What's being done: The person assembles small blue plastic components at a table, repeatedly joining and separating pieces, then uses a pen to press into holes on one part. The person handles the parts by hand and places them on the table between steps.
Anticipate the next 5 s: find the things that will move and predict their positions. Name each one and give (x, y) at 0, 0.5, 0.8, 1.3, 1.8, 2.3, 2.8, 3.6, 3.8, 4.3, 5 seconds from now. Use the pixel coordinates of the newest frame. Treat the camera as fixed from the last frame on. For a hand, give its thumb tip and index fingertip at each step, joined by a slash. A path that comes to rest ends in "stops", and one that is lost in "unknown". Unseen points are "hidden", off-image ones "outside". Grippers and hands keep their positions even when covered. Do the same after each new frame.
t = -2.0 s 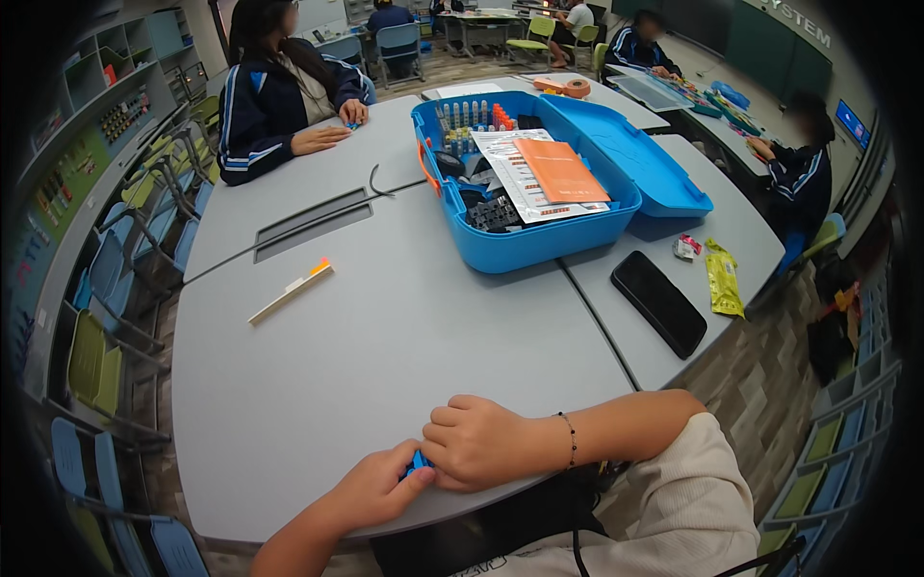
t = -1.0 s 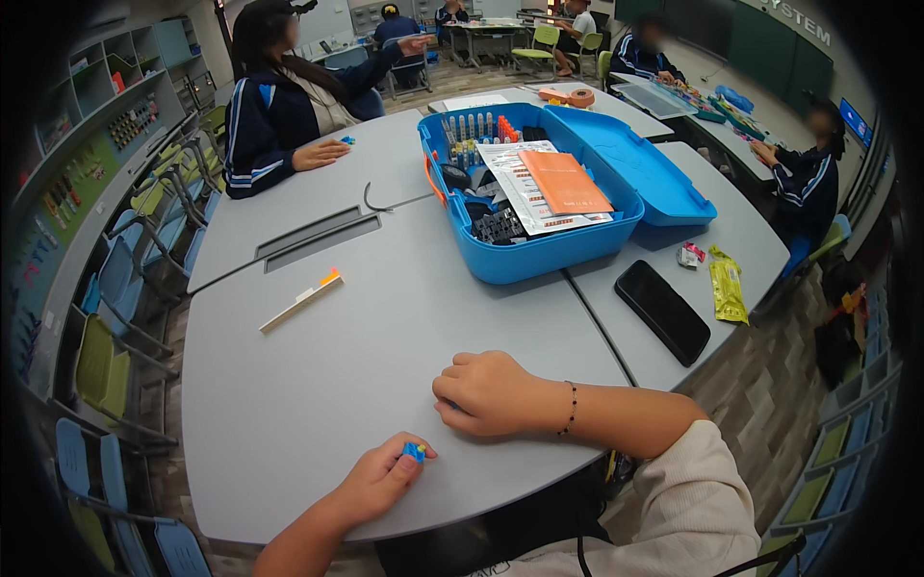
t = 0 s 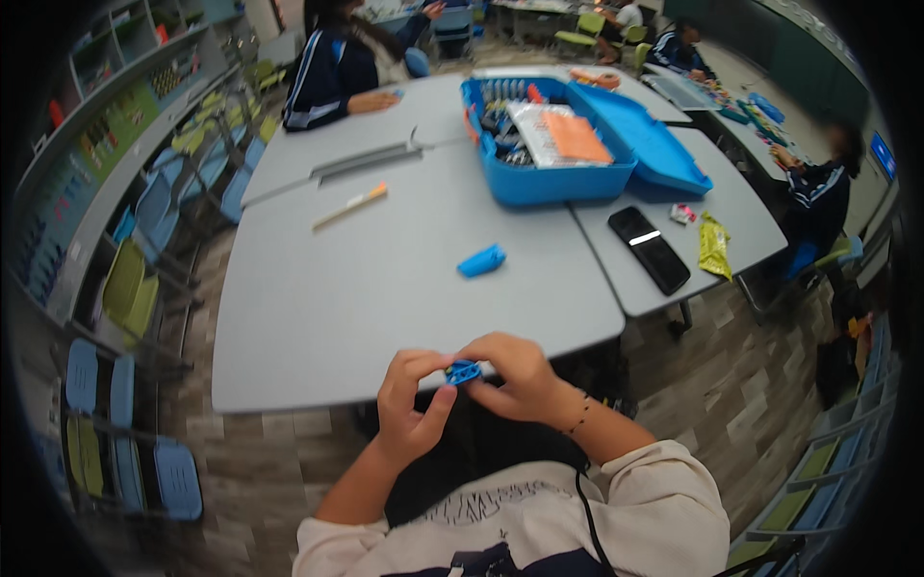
blue plastic panel piece with a yellow-green pin: (463, 372) (512, 474) (530, 511) (513, 527) (497, 527) (488, 508) (540, 473) (566, 455) (580, 441) (529, 487) (512, 485)
plain blue plastic panel piece: (482, 261) (482, 261) (482, 261) (482, 261) (482, 261) (482, 261) (482, 261) (481, 267) (498, 355) (474, 472) (467, 481)
left hand: (455, 386)/(446, 364) (472, 473)/(477, 475) (440, 527)/(455, 531) (467, 531)/(477, 534) (457, 534)/(463, 536) (441, 510)/(445, 521) (436, 357)/(425, 336) (479, 272)/(477, 261) (501, 340)/(504, 311) (431, 439)/(463, 416) (466, 465)/(473, 426)
right hand: (468, 380)/(461, 359) (515, 474)/(504, 464) (526, 514)/(515, 506) (511, 531)/(491, 524) (494, 529)/(481, 524) (481, 512)/(469, 508) (544, 479)/(515, 467) (561, 467)/(545, 453) (573, 450)/(559, 433) (508, 500)/(511, 471) (493, 499)/(500, 471)

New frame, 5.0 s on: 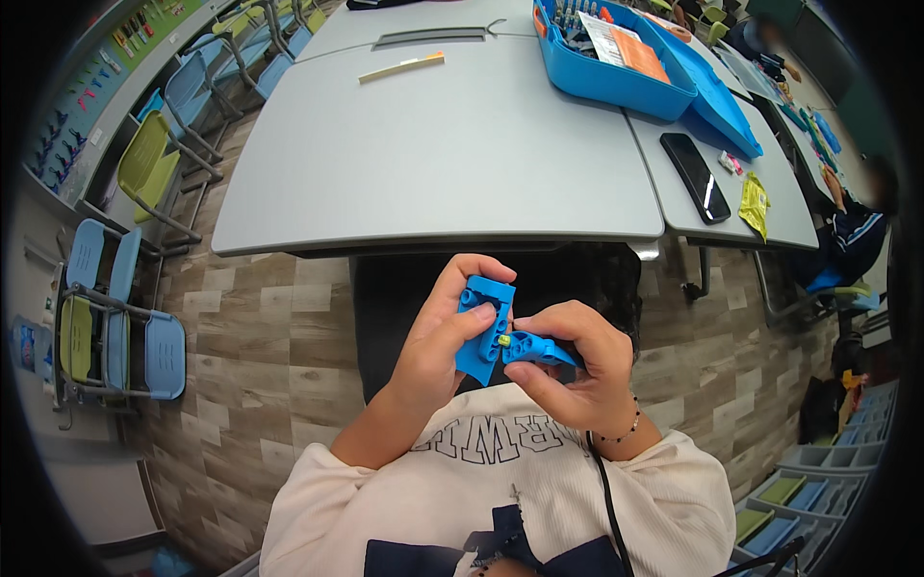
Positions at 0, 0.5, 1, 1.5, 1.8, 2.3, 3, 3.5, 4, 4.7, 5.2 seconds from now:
blue plastic panel piece with a yellow-green pin: (534, 349) (542, 355) (540, 353) (543, 359) (528, 366) (535, 358) (527, 379) (523, 357) (556, 368) (551, 384) (548, 395)
plain blue plastic panel piece: (484, 329) (492, 330) (494, 323) (500, 327) (475, 294) (457, 345) (487, 348) (482, 327) (408, 312) (474, 411) (481, 433)
left hand: (487, 310)/(502, 268) (491, 324)/(507, 286) (497, 322)/(508, 289) (507, 334)/(512, 299) (482, 290)/(481, 268) (465, 345)/(467, 312) (488, 350)/(497, 320) (492, 326)/(493, 301) (418, 288)/(416, 265) (511, 401)/(515, 382) (505, 409)/(499, 408)
right hand: (506, 365)/(525, 325) (507, 374)/(535, 333) (497, 371)/(528, 333) (507, 378)/(535, 338) (490, 398)/(514, 361) (510, 388)/(519, 336) (498, 400)/(520, 355) (496, 382)/(514, 336) (523, 406)/(549, 344) (538, 426)/(541, 355) (529, 436)/(531, 371)

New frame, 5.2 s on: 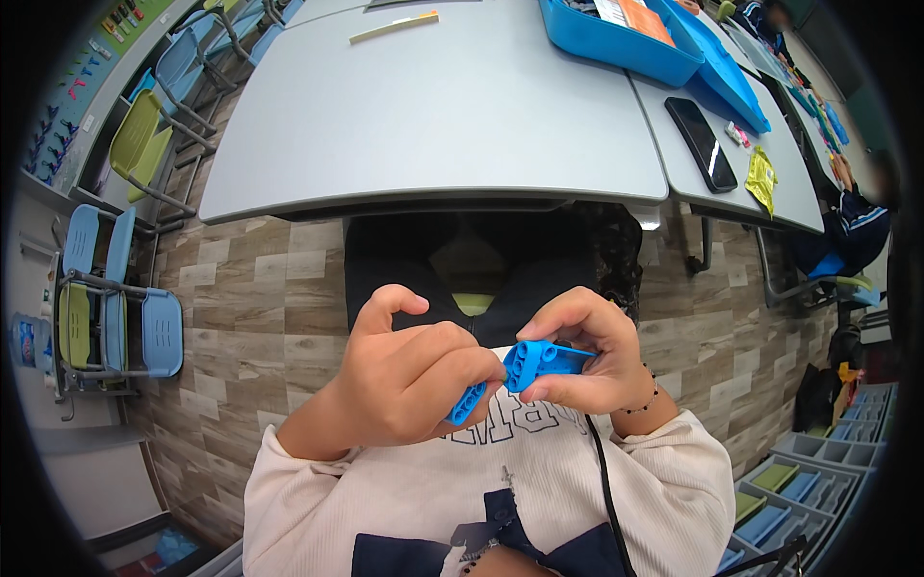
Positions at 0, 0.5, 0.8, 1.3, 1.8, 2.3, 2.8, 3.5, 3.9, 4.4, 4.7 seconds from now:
blue plastic panel piece with a yellow-green pin: (540, 362) (532, 373) (516, 379) (542, 338) (526, 333) (581, 545) outside (465, 313) (467, 345) (468, 366) (472, 386)
plain blue plastic panel piece: (466, 402) (460, 412) (447, 418) (380, 389) (400, 366) (445, 373) (398, 527) (343, 295) (348, 307) (352, 334) (358, 351)
left hand: (494, 376)/(486, 375) (490, 385)/(478, 386) (478, 391)/(462, 390) (433, 366)/(428, 348) (448, 352)/(439, 331) (489, 377)/(485, 347) (463, 536)/(356, 471) (260, 215)/(321, 216) (268, 218)/(320, 233) (262, 240)/(331, 258) (260, 265)/(351, 287)
right hand: (519, 407)/(522, 335) (520, 404)/(516, 347) (512, 401)/(507, 354) (539, 356)/(516, 308) (536, 347)/(488, 333) (607, 564)/(539, 539) outside (434, 346)/(453, 278) (431, 365)/(453, 320) (432, 377)/(456, 343) (442, 385)/(460, 367)

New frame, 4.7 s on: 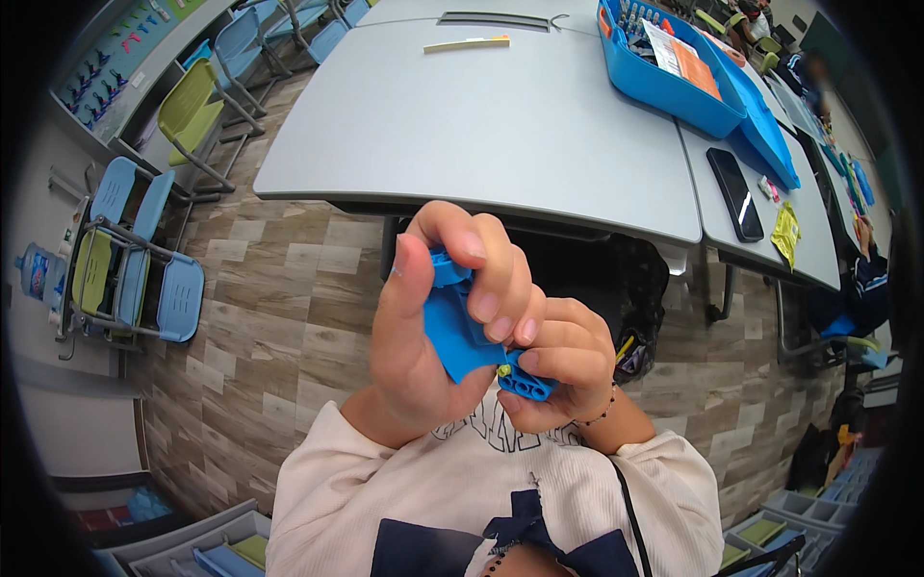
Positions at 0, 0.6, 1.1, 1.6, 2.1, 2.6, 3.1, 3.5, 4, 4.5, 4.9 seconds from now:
blue plastic panel piece with a yellow-green pin: (524, 379) (539, 361) (533, 383) (511, 444) (501, 452) (520, 448) (512, 449) (514, 456) (510, 448) (532, 452) (511, 447)
plain blue plastic panel piece: (459, 320) (481, 319) (509, 340) (495, 410) (491, 415) (486, 411) (499, 412) (484, 418) (494, 410) (479, 408) (496, 411)
left hand: (375, 230)/(466, 263) (393, 264)/(485, 252) (501, 274)/(530, 290) (494, 360)/(509, 387) (488, 361)/(504, 397) (470, 357)/(497, 389) (495, 363)/(508, 390) (473, 366)/(497, 396) (483, 362)/(499, 390) (463, 356)/(490, 387) (483, 360)/(499, 388)
right hand: (492, 379)/(521, 358) (508, 368)/(541, 341) (514, 380)/(530, 363) (509, 448)/(508, 427) (503, 455)/(493, 433) (507, 463)/(511, 433) (507, 461)/(511, 437) (517, 466)/(514, 445) (502, 452)/(511, 438) (521, 466)/(526, 439) (502, 453)/(512, 437)

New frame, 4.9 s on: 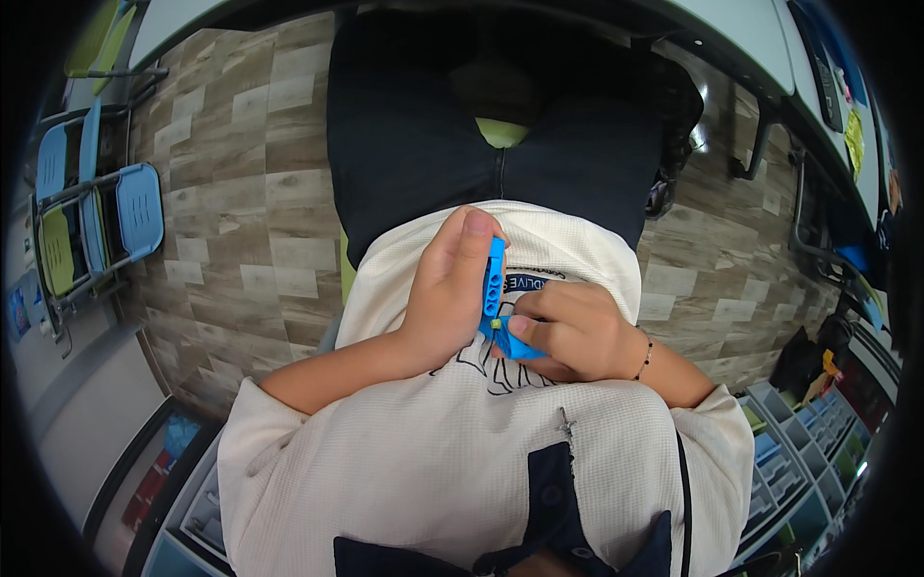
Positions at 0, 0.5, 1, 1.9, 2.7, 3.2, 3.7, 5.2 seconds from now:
blue plastic panel piece with a yellow-green pin: (517, 340) (546, 340) (510, 343) (627, 282) (603, 271) (570, 292) (538, 326) (563, 316)
plain blue plastic panel piece: (494, 286) (484, 282) (488, 289) (437, 251) (395, 222) (472, 255) (502, 283) (469, 281)
left hand: (469, 207)/(497, 245) (458, 200)/(498, 240) (471, 206)/(503, 248) (400, 155)/(466, 195) (324, 130)/(420, 156) (453, 196)/(496, 176) (507, 227)/(538, 240) (435, 215)/(494, 207)
right hand: (504, 346)/(519, 326) (529, 350)/(544, 325) (514, 346)/(520, 332) (659, 285)/(600, 273) (646, 250)/(559, 275) (606, 268)/(520, 261) (525, 363)/(513, 308) (552, 327)/(534, 299)

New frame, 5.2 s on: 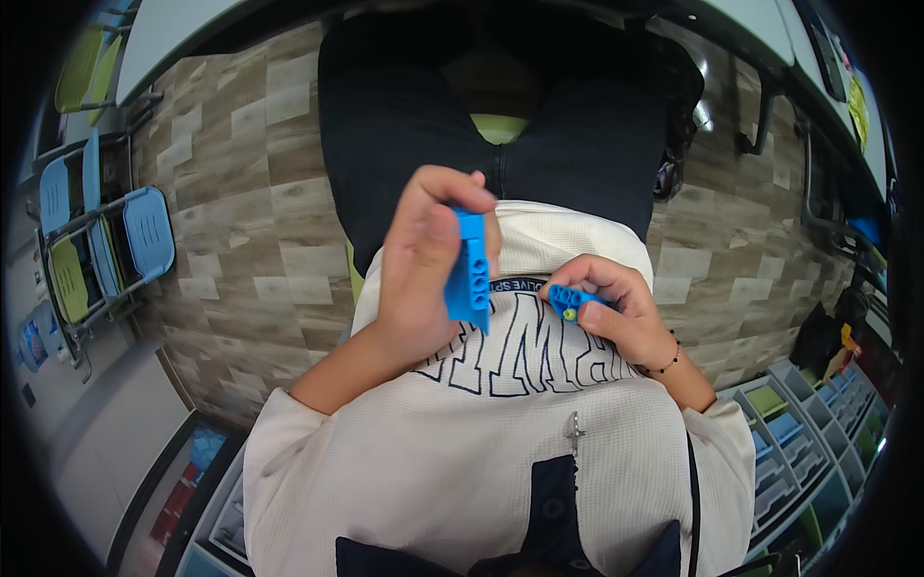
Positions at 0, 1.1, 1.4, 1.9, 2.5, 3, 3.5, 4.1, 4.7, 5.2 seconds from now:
blue plastic panel piece with a yellow-green pin: (573, 301) (556, 330) (557, 338) (582, 320) (559, 346) (558, 337) (575, 302) (645, 282) (661, 268) (550, 204)
plain blue plastic panel piece: (469, 273) (519, 361) (517, 364) (513, 368) (518, 371) (513, 359) (506, 383) (496, 316) (466, 307) (492, 295)
left hand: (428, 209)/(490, 195) (542, 304)/(515, 319) (544, 320)/(512, 330) (530, 323)/(502, 332) (542, 327)/(513, 337) (529, 298)/(508, 317) (537, 335)/(501, 345) (491, 243)/(479, 283) (466, 228)/(477, 218) (509, 230)/(512, 184)
right hand: (562, 314)/(543, 286) (538, 362)/(534, 347) (541, 374)/(539, 353) (564, 355)/(545, 331) (544, 375)/(536, 355) (542, 370)/(531, 351) (557, 333)/(542, 320) (688, 244)/(584, 306) (691, 188)/(614, 281) (551, 206)/(503, 177)

